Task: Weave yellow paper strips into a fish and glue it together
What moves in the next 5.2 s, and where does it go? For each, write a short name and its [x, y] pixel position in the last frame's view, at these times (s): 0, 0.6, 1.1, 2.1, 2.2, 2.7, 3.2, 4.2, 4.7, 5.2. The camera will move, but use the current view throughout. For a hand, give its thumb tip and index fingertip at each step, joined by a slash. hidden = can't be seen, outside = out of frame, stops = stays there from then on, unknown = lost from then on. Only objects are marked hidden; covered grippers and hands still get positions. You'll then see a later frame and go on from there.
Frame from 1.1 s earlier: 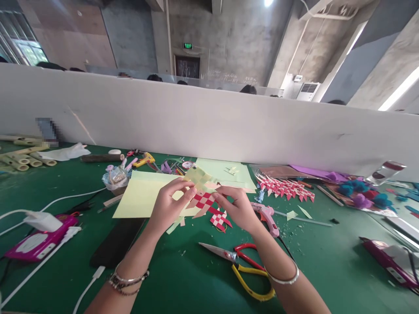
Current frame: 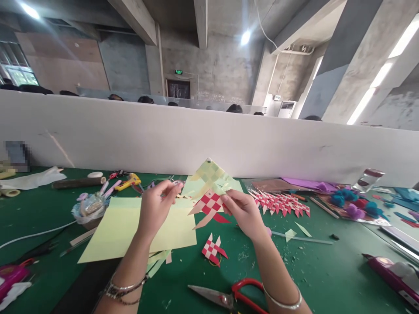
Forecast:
joined yellow-green and red woven paper fish pair: [210, 189] [207, 193] [211, 204] [208, 204] [208, 203] [204, 205] [203, 207] [202, 207] [197, 197] [194, 189]
left hand: [181, 185]/[176, 199] [205, 203]/[207, 207] [206, 211]/[200, 219] unknown
right hand: [223, 195]/[228, 213] [219, 198]/[222, 214] [215, 199]/[210, 201] [211, 199]/[209, 200] [213, 198]/[209, 200] [207, 203]/[205, 209] [206, 205]/[210, 214] [207, 204]/[206, 208] [219, 194]/[222, 196] [222, 193]/[224, 201]

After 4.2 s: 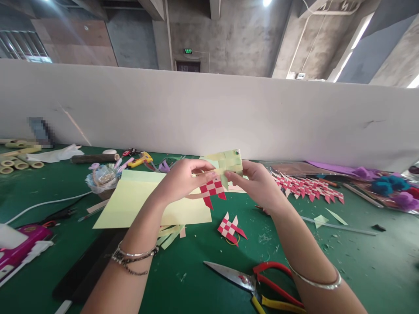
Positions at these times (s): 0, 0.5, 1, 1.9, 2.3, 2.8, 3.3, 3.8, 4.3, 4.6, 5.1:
joined yellow-green and red woven paper fish pair: [219, 176] [213, 165] [208, 158] [211, 157] [211, 156] [208, 153] [207, 163] [198, 204] [197, 210] [200, 212] [201, 211]
pink hot glue gun: [265, 210] [265, 210] [265, 210] [265, 210] [265, 210] [265, 210] [265, 210] [291, 226] [289, 211] [276, 211] [253, 218]
left hand: [219, 172]/[216, 174] [211, 164]/[208, 170] [205, 156]/[203, 156] [210, 155]/[209, 158] [212, 156]/[212, 160] [219, 167]/[217, 171] [219, 173]/[216, 181] [205, 212]/[204, 215] [202, 214]/[201, 216] [203, 218]/[206, 217] [204, 213]/[205, 218]
right hand: [226, 172]/[224, 177] [240, 162]/[243, 166] [244, 160]/[246, 170] [224, 172]/[224, 170] [228, 169]/[226, 176] [240, 164]/[237, 166] [289, 209]/[302, 222] [287, 222]/[303, 237] [298, 217]/[302, 224] [283, 223]/[298, 227] [256, 229]/[281, 229]

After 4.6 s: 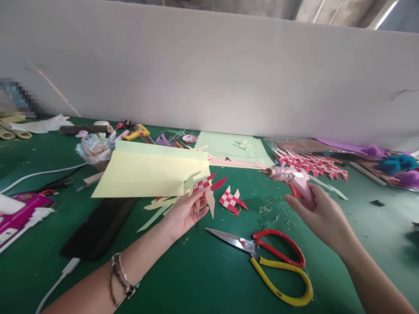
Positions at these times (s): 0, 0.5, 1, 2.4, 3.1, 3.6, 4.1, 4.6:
pink hot glue gun: [293, 177] [267, 183] [267, 198] [264, 201] [267, 199] [263, 200] [264, 200] [266, 199]
left hand: [202, 190]/[205, 189] [204, 184]/[205, 189] [208, 190]/[209, 195] [209, 190]/[212, 195] [209, 189]/[209, 194] stops
right hand: [286, 194]/[300, 198] [257, 200]/[283, 200] [258, 207]/[277, 228] [269, 208]/[273, 216] [270, 207]/[278, 218] [269, 207]/[275, 215] [270, 207]/[276, 216] [273, 206]/[281, 216]

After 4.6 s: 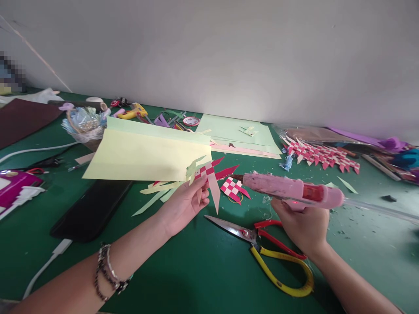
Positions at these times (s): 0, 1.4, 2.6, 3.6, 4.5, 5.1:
joined yellow-green and red woven paper fish pair: [200, 172] [198, 169] [197, 168] [194, 166] [190, 162] [184, 157]
pink hot glue gun: [293, 190] [296, 191] [289, 194] [288, 194] [287, 194] [296, 164]
left hand: [208, 174]/[210, 179] [210, 176]/[208, 179] [213, 182]/[208, 186] [209, 180]/[207, 179] [205, 176]/[200, 180] [199, 167]/[195, 168]
right hand: [280, 197]/[288, 208] [272, 197]/[291, 221] [268, 205]/[291, 231] [270, 209]/[292, 228] [271, 208]/[297, 230] [276, 178]/[294, 185]

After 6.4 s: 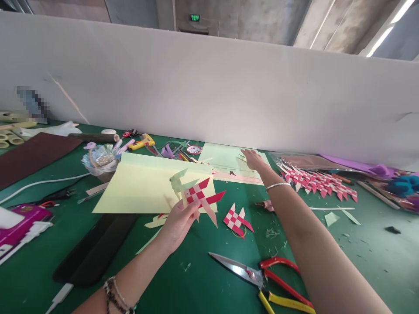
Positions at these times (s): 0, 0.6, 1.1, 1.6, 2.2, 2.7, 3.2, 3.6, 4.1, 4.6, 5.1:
joined yellow-green and red woven paper fish pair: [189, 190] [189, 190] [189, 192] [191, 194] [195, 196] [209, 208] [217, 212] [215, 212] [215, 213] [214, 213] [212, 213]
single yellow-green woven paper fish: [243, 157] [249, 165] [258, 163] [262, 280] [251, 269] [268, 259] [264, 256] [262, 257] [260, 256] stops
left hand: [201, 199]/[201, 200] [202, 199]/[200, 205] [202, 200]/[201, 199] [205, 204]/[202, 205] [208, 209]/[207, 201] [224, 220]/[218, 226] [229, 228]/[227, 229] [227, 226]/[225, 222] [229, 227]/[225, 226] [231, 230]/[231, 225] [233, 229]/[230, 229]
right hand: [241, 163]/[241, 157] [248, 165]/[251, 163] [254, 154]/[258, 155] [256, 250]/[246, 250] [252, 252]/[247, 257] [260, 248]/[266, 251] [257, 249]/[264, 255] [259, 254]/[262, 260] [257, 250]/[261, 256] [255, 249]/[255, 257] [255, 249]/[260, 255]

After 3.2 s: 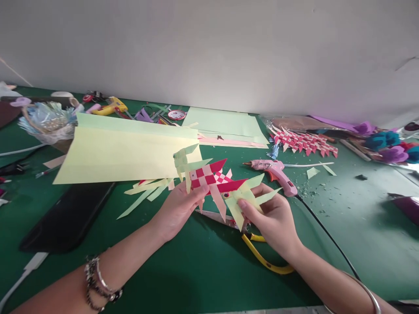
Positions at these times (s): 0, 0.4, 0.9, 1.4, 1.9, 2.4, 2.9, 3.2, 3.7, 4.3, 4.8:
left hand: [209, 185]/[208, 187] [208, 183]/[207, 181] [210, 184]/[207, 185] [211, 186]/[212, 183] [214, 186]/[212, 187] [214, 187]/[214, 190] [215, 188]/[216, 187] [214, 187]/[214, 193] [215, 188]/[207, 202] stops
right hand: [238, 201]/[246, 206] [239, 205]/[243, 210] [238, 202]/[242, 207] [236, 201]/[237, 208] [236, 202]/[242, 207] [234, 203]/[239, 205] [233, 203]/[237, 207] [237, 200]/[241, 210] [236, 202]/[244, 214] [236, 205]/[243, 213] [234, 205]/[239, 207]

